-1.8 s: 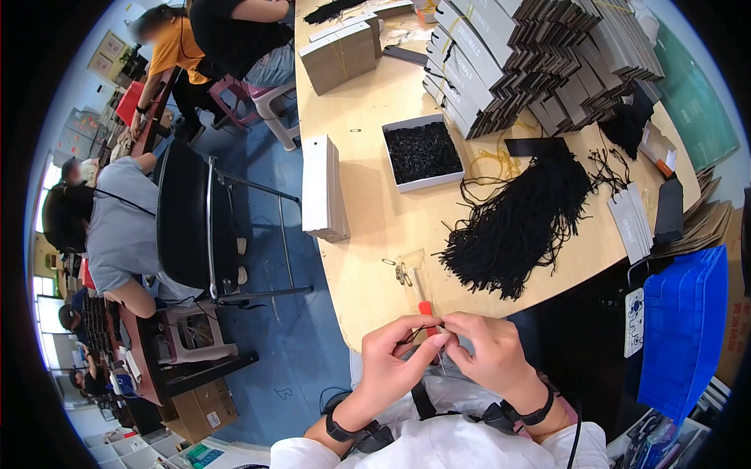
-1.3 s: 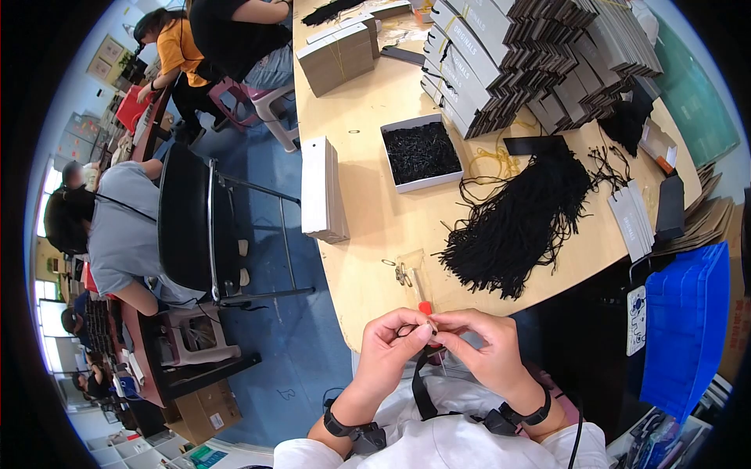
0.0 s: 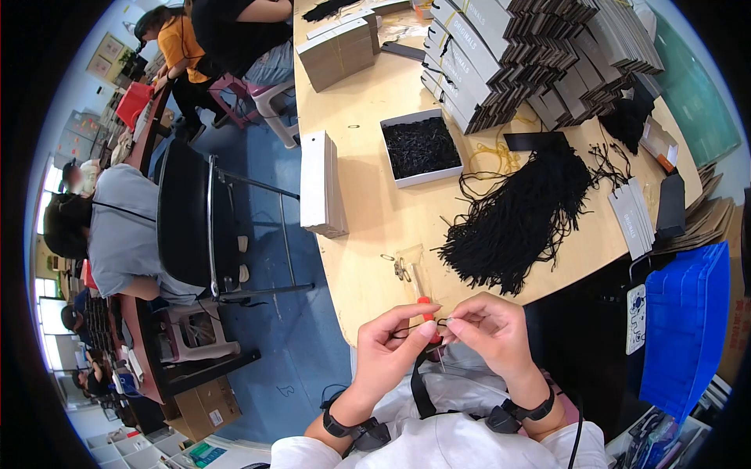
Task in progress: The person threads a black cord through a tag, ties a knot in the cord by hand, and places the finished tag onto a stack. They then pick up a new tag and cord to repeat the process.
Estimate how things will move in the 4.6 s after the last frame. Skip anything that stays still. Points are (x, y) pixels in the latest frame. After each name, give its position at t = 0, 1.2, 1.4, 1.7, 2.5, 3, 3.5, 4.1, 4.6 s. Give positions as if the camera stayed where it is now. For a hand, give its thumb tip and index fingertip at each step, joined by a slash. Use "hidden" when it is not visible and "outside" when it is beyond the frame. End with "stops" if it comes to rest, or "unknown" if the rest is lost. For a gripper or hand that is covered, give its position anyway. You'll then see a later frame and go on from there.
left hand: (430, 325)/(433, 310) (431, 317)/(433, 314) (425, 313)/(428, 309) (421, 310)/(427, 307) (430, 303)/(430, 305) (431, 311)/(433, 307) (441, 318)/(442, 310) stops
right hand: (453, 325)/(450, 317) (446, 310)/(443, 302) (450, 313)/(452, 308) (451, 319)/(452, 313) (443, 315)/(449, 296) (451, 320)/(452, 311) (455, 318)/(452, 310) (455, 326)/(459, 301) (459, 318)/(459, 311)

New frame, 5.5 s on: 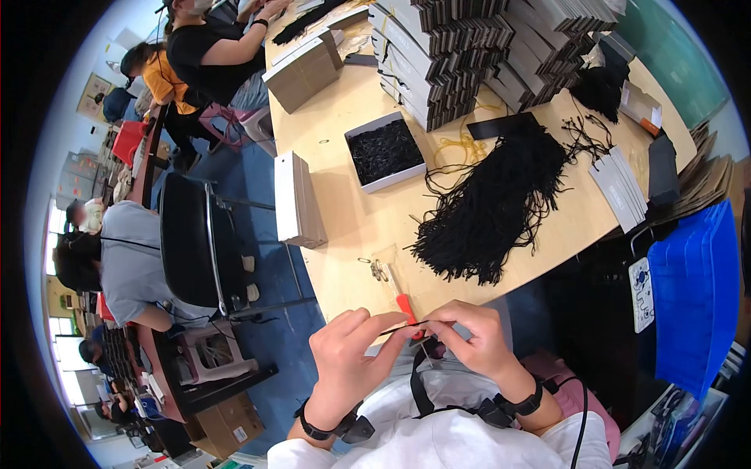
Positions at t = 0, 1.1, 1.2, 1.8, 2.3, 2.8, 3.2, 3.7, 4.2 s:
black cord: (412, 326) (427, 319) (426, 322) (424, 341) (421, 340) (421, 326) (425, 332) (421, 342) (419, 332)
left hand: (398, 328)/(398, 322) (423, 328)/(421, 318) (421, 330)/(418, 319) (424, 349)/(425, 341) (424, 349)/(427, 339) (407, 329)/(412, 327) (427, 340)/(423, 330) (416, 351)/(422, 346) (420, 340)/(420, 330)
right hand: (433, 325)/(431, 319) (442, 331)/(438, 319) (445, 333)/(439, 321) (442, 347)/(439, 338) (438, 346)/(440, 340) (442, 331)/(442, 324) (438, 333)/(439, 328) (434, 345)/(433, 337) (436, 342)/(429, 327)

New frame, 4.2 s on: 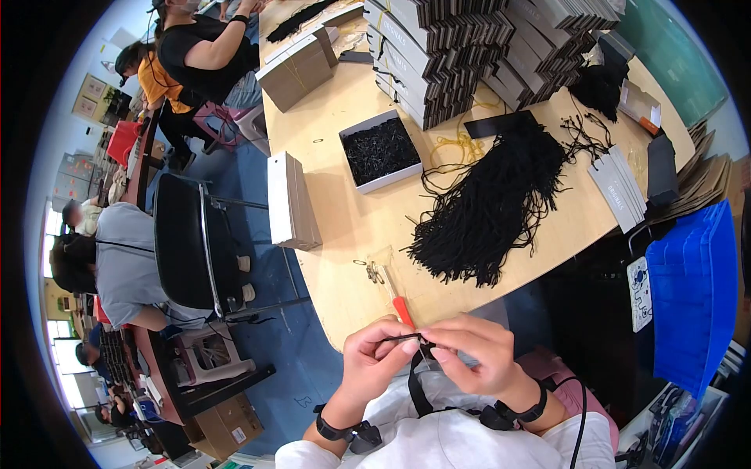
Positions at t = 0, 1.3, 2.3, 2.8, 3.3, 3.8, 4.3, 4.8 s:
black cord: (417, 337) (417, 325) (422, 318) (427, 328) (431, 331) (427, 338) (416, 340) (405, 346)
left hand: (417, 345)/(417, 335) (416, 327)/(412, 320) (420, 322)/(420, 316) (419, 324)/(418, 325) (420, 325)/(425, 326) (414, 329)/(411, 317) (381, 339)/(387, 326) (338, 329)/(348, 316)
right hand: (434, 346)/(427, 332) (433, 320)/(435, 317) (445, 322)/(439, 311) (440, 328)/(437, 318) (429, 341)/(427, 316) (442, 340)/(443, 331) (449, 340)/(446, 335) (452, 344)/(451, 337)

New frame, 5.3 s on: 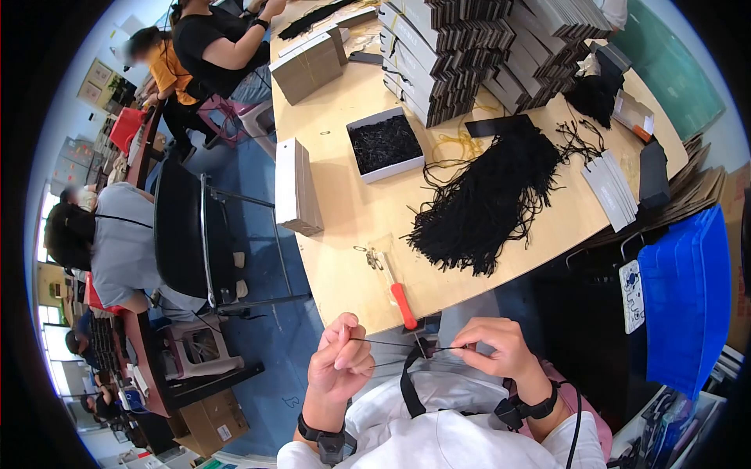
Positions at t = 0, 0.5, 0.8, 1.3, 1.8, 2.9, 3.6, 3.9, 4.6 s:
black cord: (411, 349) (438, 364) (440, 340) (453, 359) (456, 358) hidden (417, 291) (441, 235) (582, 142)
grey and black hang tag: (420, 351) (420, 351) (420, 351) (427, 365) (441, 362) (479, 388) (487, 328) (513, 261) (605, 187)
left hand: (341, 329)/(352, 324) (389, 344)/(402, 341) (401, 341)/(404, 334) (419, 367)/(420, 364) (428, 363)/(422, 360) (467, 407)/(477, 406) (371, 263)/(367, 264) (371, 244)/(372, 224) (324, 251)/(323, 222)
right hand: (454, 350)/(457, 346) (472, 366)/(476, 363) (462, 338)/(462, 335) (472, 353)/(471, 351) (476, 355)/(475, 353) (463, 398)/(466, 370) (491, 353)/(501, 312) (523, 286)/(516, 250) (604, 207)/(620, 188)

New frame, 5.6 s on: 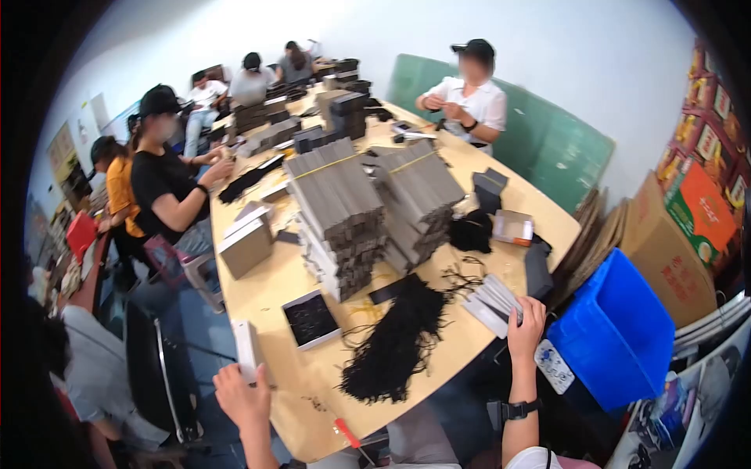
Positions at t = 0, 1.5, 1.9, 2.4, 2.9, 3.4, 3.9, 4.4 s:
bunch of light grey tags: (244, 349) (238, 359) (309, 444) outside outside outside (361, 468) (348, 458)
bunch of black tags: (536, 270) (527, 274) (405, 443) (400, 455) (399, 449) (394, 445) (405, 431) (396, 451)
left hand: (260, 371)/(240, 372) (247, 382)/(233, 375) (319, 465)/(300, 454) outside outside outside outside outside/(332, 466)
right hand: (516, 311)/(520, 300) (521, 292)/(535, 283) (409, 458)/(415, 441) (400, 467)/(414, 452) (396, 458)/(410, 446) (390, 456)/(403, 442) (398, 441)/(404, 434) (397, 461)/(403, 451)

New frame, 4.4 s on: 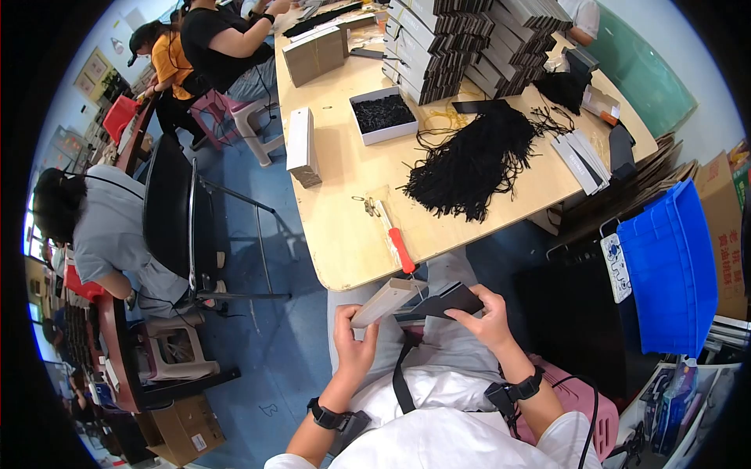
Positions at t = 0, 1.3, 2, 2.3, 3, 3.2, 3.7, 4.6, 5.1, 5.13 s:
bunch of light grey tags: (386, 303) (380, 319) (383, 321) (380, 308) (339, 311) (382, 319) (378, 304) (394, 316) (379, 306) (376, 306)
bunch of black tags: (449, 301) (445, 282) (470, 286) (454, 305) (444, 285) (444, 285) (452, 300) (450, 285) (452, 303) (452, 304)
left hand: (379, 321)/(363, 310) (378, 333)/(355, 328) (379, 339)/(358, 336) (378, 327)/(357, 324) (350, 320)/(334, 317) (380, 334)/(367, 330) (380, 322)/(365, 319) (390, 334)/(376, 330) (379, 325)/(365, 319) (377, 324)/(364, 319)
right hand: (448, 314)/(459, 302) (439, 293)/(449, 289) (465, 303)/(474, 289) (452, 317)/(464, 308) (438, 295)/(449, 290) (439, 297)/(449, 293) (453, 315)/(464, 303) (445, 290)/(455, 286) (449, 318)/(460, 302) (448, 317)/(460, 302)

